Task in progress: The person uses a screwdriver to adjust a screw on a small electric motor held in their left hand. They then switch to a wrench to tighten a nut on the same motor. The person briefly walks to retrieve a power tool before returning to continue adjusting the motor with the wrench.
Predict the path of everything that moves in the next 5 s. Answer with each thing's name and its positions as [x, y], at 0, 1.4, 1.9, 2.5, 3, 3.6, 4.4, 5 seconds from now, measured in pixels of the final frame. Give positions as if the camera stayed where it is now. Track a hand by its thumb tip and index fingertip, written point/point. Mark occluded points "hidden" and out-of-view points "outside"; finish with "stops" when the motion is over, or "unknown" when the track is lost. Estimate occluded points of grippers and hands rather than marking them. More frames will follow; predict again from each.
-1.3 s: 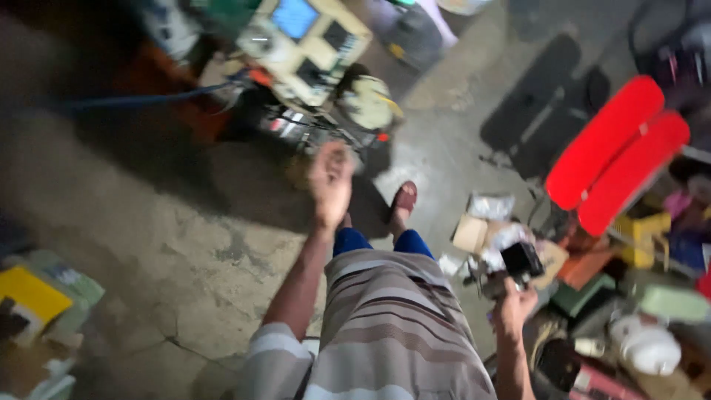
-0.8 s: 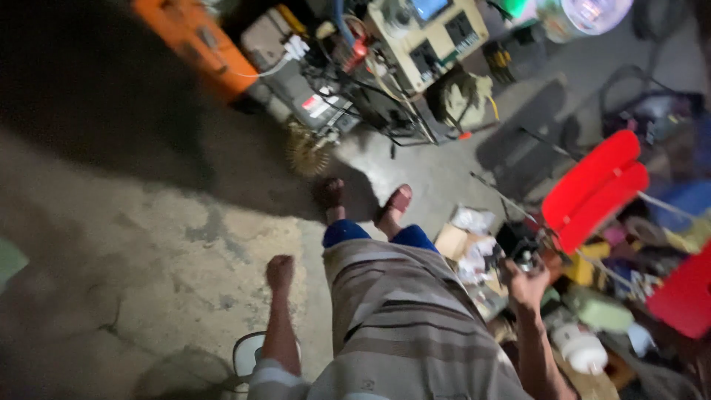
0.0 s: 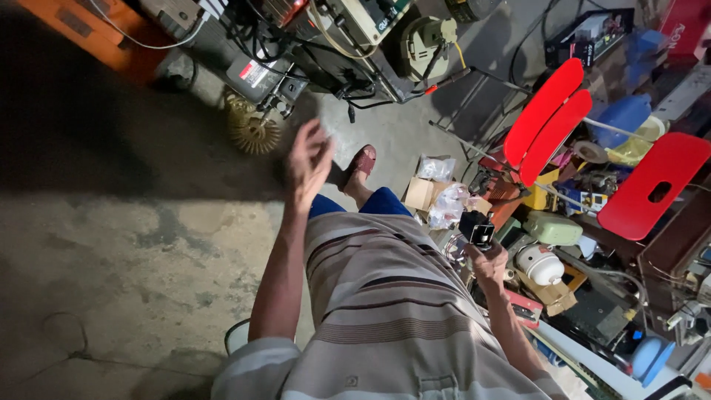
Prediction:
small electric motor with black metal bracket: [479, 232] [439, 251] [433, 248] [435, 253] [437, 253] [494, 235] [506, 204] [509, 153]
left hand: [336, 141]/[320, 122] [414, 61]/[401, 10] [381, 62]/[375, 32] [375, 71]/[370, 1] [405, 73]/[394, 20] [433, 49]/outside [418, 31]/outside [353, 123]/[342, 102]
right hand: [467, 248]/[473, 250] [432, 263]/[436, 269] [427, 261]/[430, 265] [427, 263]/[429, 268] [431, 265]/[432, 264] [476, 253]/[476, 243] [494, 222]/[508, 232] [491, 169]/[502, 167]

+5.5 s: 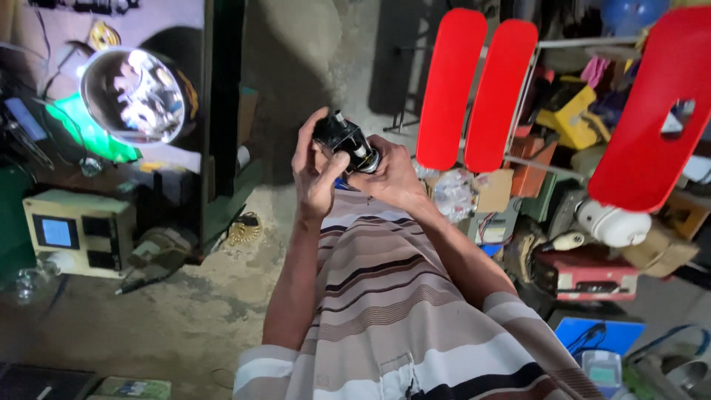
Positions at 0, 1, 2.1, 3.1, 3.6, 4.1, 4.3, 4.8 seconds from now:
small electric motor with black metal bracket: [349, 144] [302, 16] [361, 9] outside [354, 6] [346, 8] [344, 3] [322, 11]
left hand: [345, 154]/[321, 112] outside [329, 41]/[341, 15] [325, 30]/[339, 7] [314, 50]/[327, 12] [325, 55]/[323, 17] [358, 20]/[337, 15] outside
right hand: [351, 177]/[363, 162] [337, 39]/[336, 29] outside outside outside [382, 0]/outside outside outside

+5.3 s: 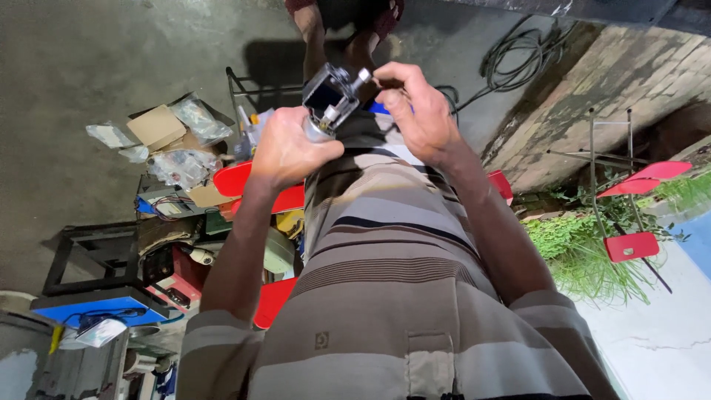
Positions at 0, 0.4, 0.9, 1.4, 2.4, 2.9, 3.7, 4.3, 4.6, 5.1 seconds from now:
small electric motor with black metal bracket: [329, 109] [335, 122] [335, 118] [337, 95] [329, 83] [316, 92] [314, 87] [323, 95] [325, 101] [327, 105]
metal pliers-style wrench: hidden hidden hidden hidden hidden outside outside [372, 65] [375, 68] [373, 79]
left hand: [332, 145]/[311, 145] [333, 164]/[308, 157] [337, 157]/[311, 155] [359, 143]/[333, 124] [358, 121]/[326, 118] [342, 128]/[320, 136] [335, 127]/[319, 129] [339, 138]/[326, 140] [344, 144]/[334, 146] [347, 147]/[334, 150]
right hand: [389, 93]/[379, 74] [377, 106]/[367, 103] [377, 98]/[375, 106] [405, 79]/[394, 70] outside [656, 73]/outside outside/[469, 14] [379, 90]/[369, 81] [376, 91]/[360, 75] [378, 102]/[360, 79]

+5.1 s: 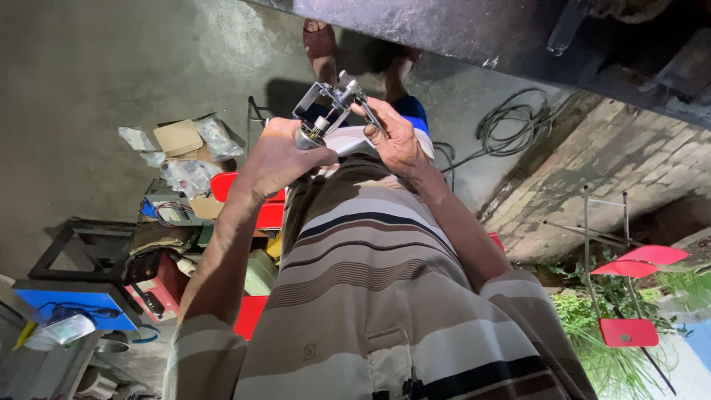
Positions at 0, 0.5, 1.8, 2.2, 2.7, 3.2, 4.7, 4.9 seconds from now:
small electric motor with black metal bracket: [319, 119] [319, 124] [330, 126] [334, 136] [333, 134] [335, 128] stops
metal pliers-style wrench: [366, 109] [368, 118] [375, 118] [383, 128] [385, 128] [387, 127] [376, 125] [376, 123]
left hand: [331, 158]/[320, 159] [328, 160]/[320, 163] [332, 158]/[308, 138] [340, 180]/[335, 162] [349, 176]/[325, 118] [342, 150]/[329, 115] [338, 152]/[325, 113] [335, 147]/[320, 107]
right hand: [366, 128]/[355, 108] [366, 136]/[356, 117] [374, 118]/[374, 118] [375, 117]/[375, 117] [379, 119]/[377, 119] [384, 119]/[380, 116] [372, 124]/[377, 122] [374, 121]/[375, 121]

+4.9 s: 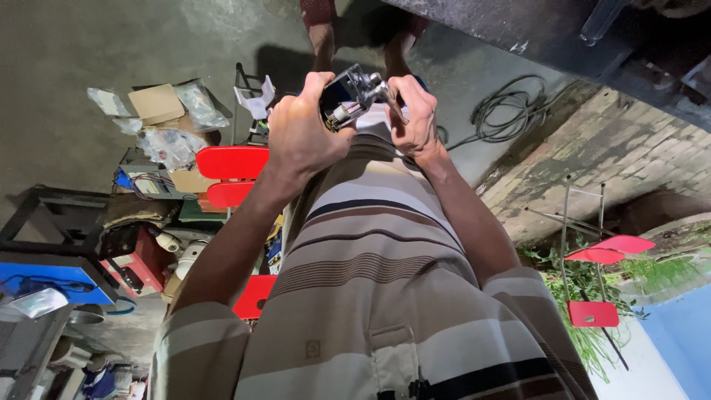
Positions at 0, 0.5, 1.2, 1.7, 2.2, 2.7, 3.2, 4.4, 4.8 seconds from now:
small electric motor with black metal bracket: [342, 103] [341, 91] [343, 108] [344, 105] [344, 98] [344, 113] [347, 108] [343, 121] [344, 110]
left hand: [345, 126]/[331, 80] [340, 114]/[322, 64] [349, 131]/[341, 96] [352, 130]/[337, 88] [344, 122]/[325, 74] [351, 136]/[337, 97] [353, 131]/[339, 90] [360, 149]/[346, 123] [349, 133]/[335, 90]
right hand: [391, 100]/[390, 100] [392, 106]/[388, 102] [385, 103]/[380, 87] [393, 99]/[395, 99] [400, 110]/[390, 104] [392, 113]/[388, 98] [396, 105]/[394, 94] [390, 116]/[387, 99] [390, 106]/[394, 105]

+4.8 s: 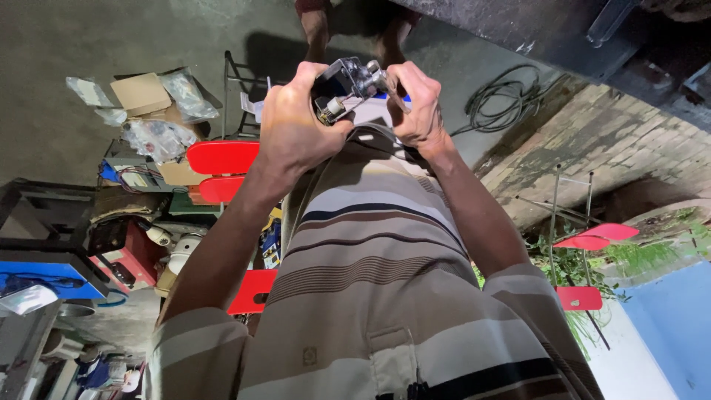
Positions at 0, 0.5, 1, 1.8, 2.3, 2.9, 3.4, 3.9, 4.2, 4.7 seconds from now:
small electric motor with black metal bracket: [339, 97] [334, 67] [338, 122] [341, 83] [331, 84] [357, 91] [378, 92] [373, 89] [375, 102] [383, 92]
metal pliers-style wrench: [397, 96] [390, 76] [395, 109] [391, 84] [396, 68] [557, 25] stops
left hand: [344, 121]/[329, 75] [335, 87]/[311, 37] [352, 151]/[335, 125] [339, 105]/[320, 56] [345, 112]/[316, 57] [356, 133]/[350, 63] [365, 127]/[361, 56] [367, 119]/[350, 90] [379, 132]/[355, 118] [368, 128]/[355, 108]
right hand: [387, 92]/[391, 91] [396, 101]/[393, 96] [379, 107]/[380, 93] [398, 99]/[393, 95] [413, 97]/[406, 67] [446, 73]/[477, 18] [375, 118]/[375, 58] [397, 43]/[371, 60] [395, 60]/[369, 75] [406, 50]/[374, 68]

